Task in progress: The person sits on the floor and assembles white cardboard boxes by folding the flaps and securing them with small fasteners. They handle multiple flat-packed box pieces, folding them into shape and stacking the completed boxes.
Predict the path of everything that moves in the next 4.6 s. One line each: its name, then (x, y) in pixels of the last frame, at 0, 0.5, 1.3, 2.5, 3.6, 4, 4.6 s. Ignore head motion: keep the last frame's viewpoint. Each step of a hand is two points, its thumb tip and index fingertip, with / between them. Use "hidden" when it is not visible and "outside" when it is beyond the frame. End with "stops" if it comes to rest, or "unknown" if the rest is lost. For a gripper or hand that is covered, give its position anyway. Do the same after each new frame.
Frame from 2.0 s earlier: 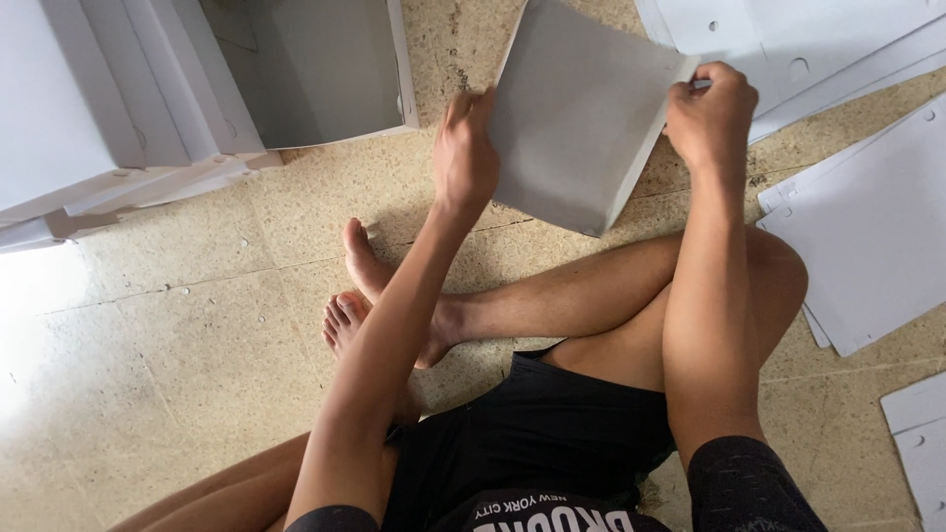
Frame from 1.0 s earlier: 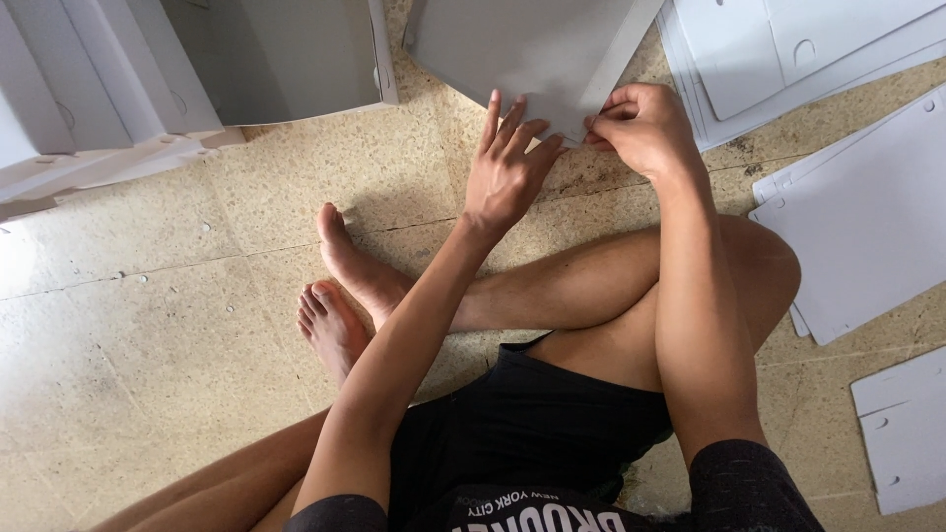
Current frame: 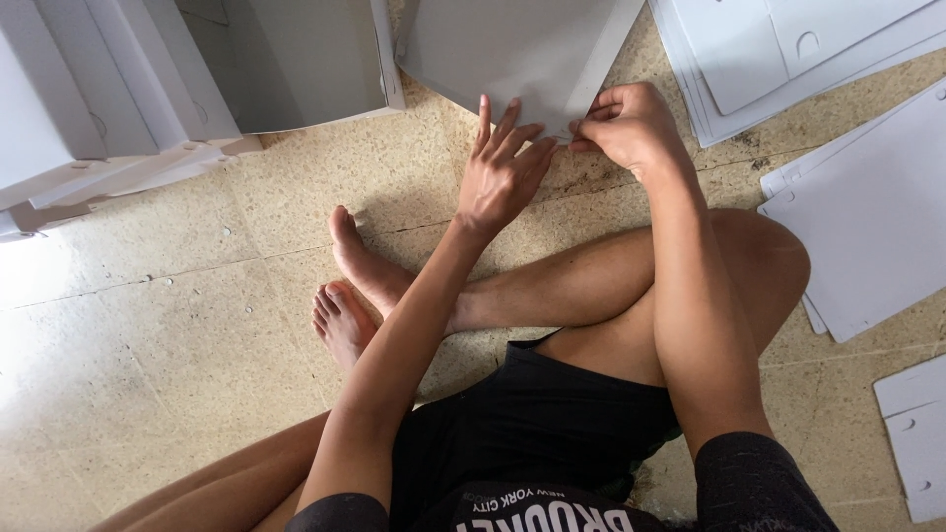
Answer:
shallow white cardboard box lid: (517, 50) (518, 54) (508, 46) (502, 44) stops
left hand: (552, 150)/(553, 143) (553, 150)/(552, 145) (559, 120)/(564, 104) (548, 115)/(552, 95) (557, 103)/(565, 106) (552, 102)/(565, 103) (559, 111)/(563, 96)
right hand: (570, 131)/(575, 123) (566, 133)/(576, 126) (571, 120)/(568, 104) (561, 113)/(580, 90) (573, 101)/(598, 69) (569, 101)/(591, 71) (562, 119)/(569, 98)

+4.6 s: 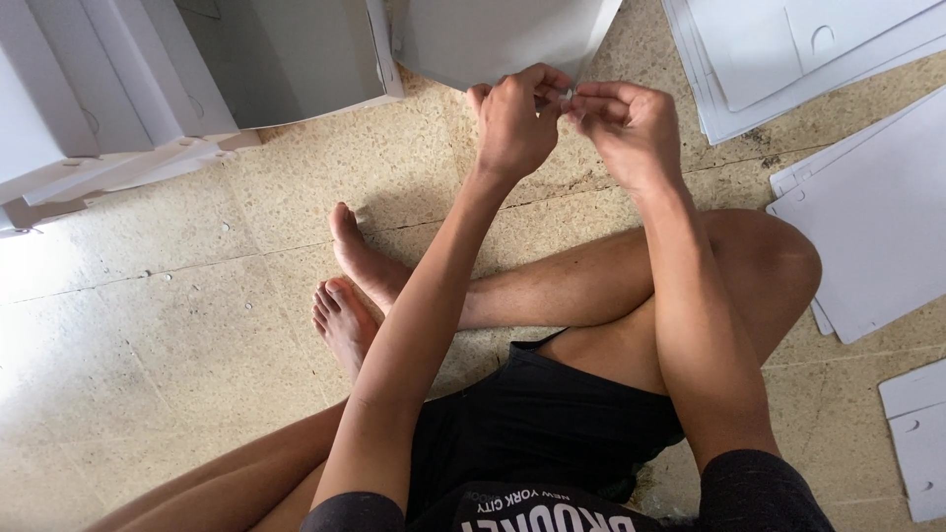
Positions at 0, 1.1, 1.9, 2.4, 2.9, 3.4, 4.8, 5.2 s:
shallow white cardboard box lid: (503, 30) (515, 91) (502, 137) (492, 129) stops
left hand: (565, 105)/(569, 89) (578, 191)/(568, 200) (555, 47)/(564, 48) (578, 47)/(568, 22) (582, 65)/(583, 58) (585, 68)/(581, 65) (583, 65)/(586, 62) (582, 56)/(584, 53)
right hand: (568, 114)/(575, 92) (600, 78)/(605, 87) (588, 68)/(602, 48) (589, 66)/(592, 51) (590, 48)/(591, 50) (590, 53)/(590, 53) (588, 62)/(591, 57) (591, 54)/(587, 51)

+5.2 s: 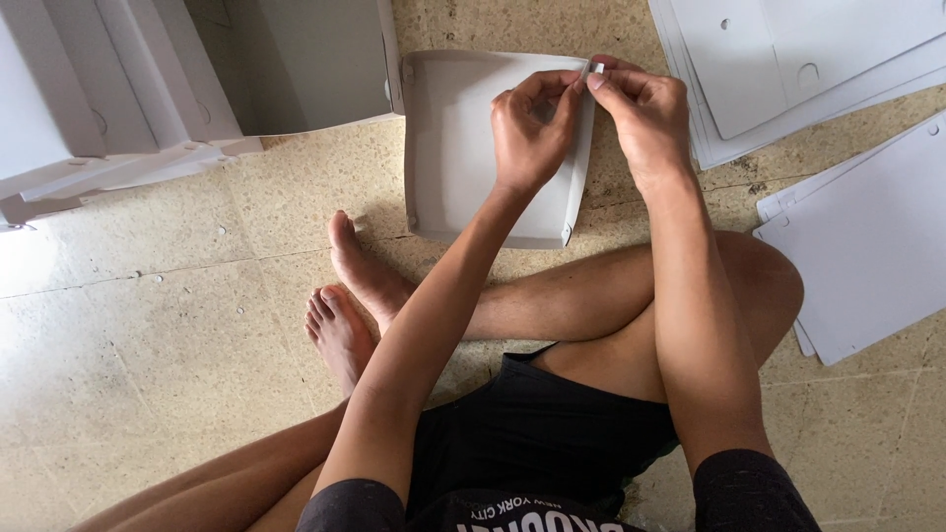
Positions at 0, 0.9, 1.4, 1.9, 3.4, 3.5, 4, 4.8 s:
shallow white cardboard box lid: (488, 149) (490, 144) (487, 143) (493, 145) (549, 157) (548, 156) (535, 132) (585, 143)
left hand: (581, 80)/(583, 78) (581, 69)/(590, 68) (588, 70)/(589, 63) (585, 76)/(583, 66) (461, 78)/(479, 59) (453, 79)/(472, 47) (479, 223)/(453, 176) (381, 154)/(406, 122)
right hand: (589, 79)/(585, 76) (593, 73)/(586, 79) (587, 86)/(590, 67) (584, 93)/(597, 54) (649, 81)/(626, 59) (649, 87)/(633, 55) (577, 236)/(627, 147) (676, 170)/(674, 180)

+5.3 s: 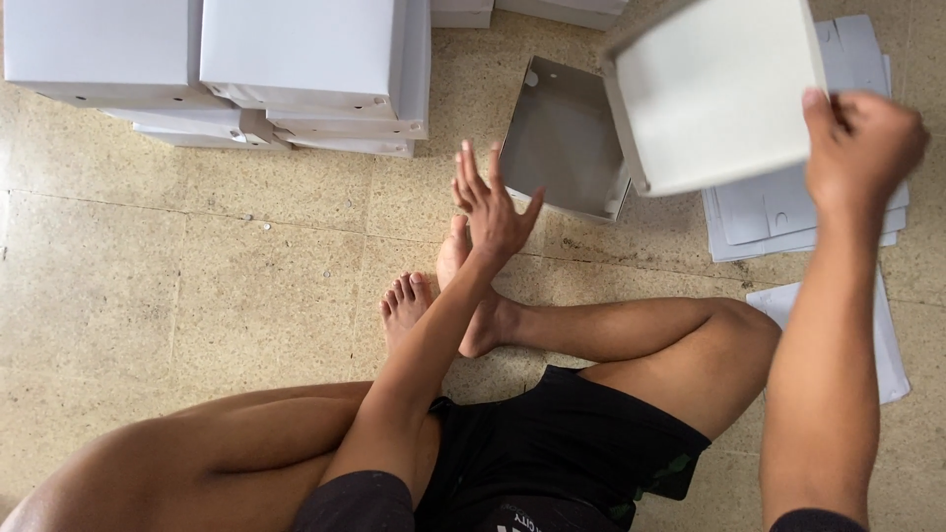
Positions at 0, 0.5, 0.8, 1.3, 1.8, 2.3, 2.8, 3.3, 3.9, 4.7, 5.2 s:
shallow white cardboard box lid: (715, 92) (671, 34) (627, 37) (595, 132) (597, 152) (595, 140) (594, 135) (600, 127) (597, 126) (588, 151) (571, 177)
deep white cardboard box base: (568, 140) (583, 141) (583, 141) (567, 202) (579, 223) hidden hidden hidden hidden (569, 220) (558, 248)
left hand: (545, 188)/(493, 144) (540, 193)/(502, 156) (541, 195)/(505, 156) (554, 202)/(505, 157) (536, 211)/(539, 155) (519, 188)/(535, 148) (513, 185)/(526, 154) (520, 180)/(527, 150) (521, 191)/(525, 152) (558, 111)/(556, 83) (530, 105)/(529, 105)
right hand: (816, 93)/(840, 145) (771, 1)/outside (719, 37)/(711, 24) (604, 208)/(617, 166) (591, 240)/(623, 189) (605, 217)/(628, 175) (618, 218)/(642, 176) (613, 211)/(640, 170) (615, 212)/(641, 169) (632, 188)/(655, 160) (632, 196)/(645, 174)

